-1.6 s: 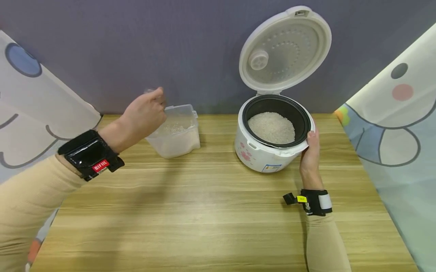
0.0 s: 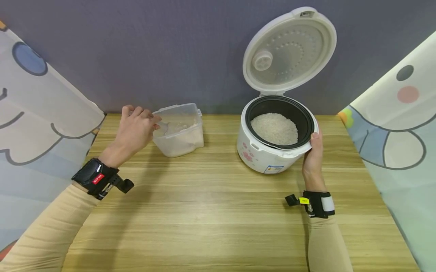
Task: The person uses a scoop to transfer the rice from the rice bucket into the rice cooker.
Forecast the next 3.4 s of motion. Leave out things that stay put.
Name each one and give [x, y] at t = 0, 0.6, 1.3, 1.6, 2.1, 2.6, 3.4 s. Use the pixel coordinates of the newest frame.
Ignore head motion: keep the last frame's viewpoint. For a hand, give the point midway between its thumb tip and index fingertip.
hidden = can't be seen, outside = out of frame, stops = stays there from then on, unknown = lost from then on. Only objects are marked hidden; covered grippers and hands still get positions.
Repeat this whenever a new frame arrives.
clear plastic scoop: [169, 128] [170, 129] [166, 127] [165, 125] [162, 123] [161, 122] [187, 110]
left hand: [153, 121] [150, 119] [142, 120] [137, 121] [130, 124] [128, 125] [153, 110]

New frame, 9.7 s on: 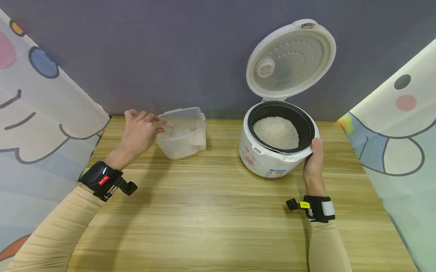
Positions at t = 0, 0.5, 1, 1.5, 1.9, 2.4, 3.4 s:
clear plastic scoop: [174, 131] [174, 131] [169, 128] [166, 125] [165, 124] [180, 119] [248, 109]
left hand: [159, 125] [152, 122] [141, 124] [134, 128] [134, 128] [149, 121] [226, 103]

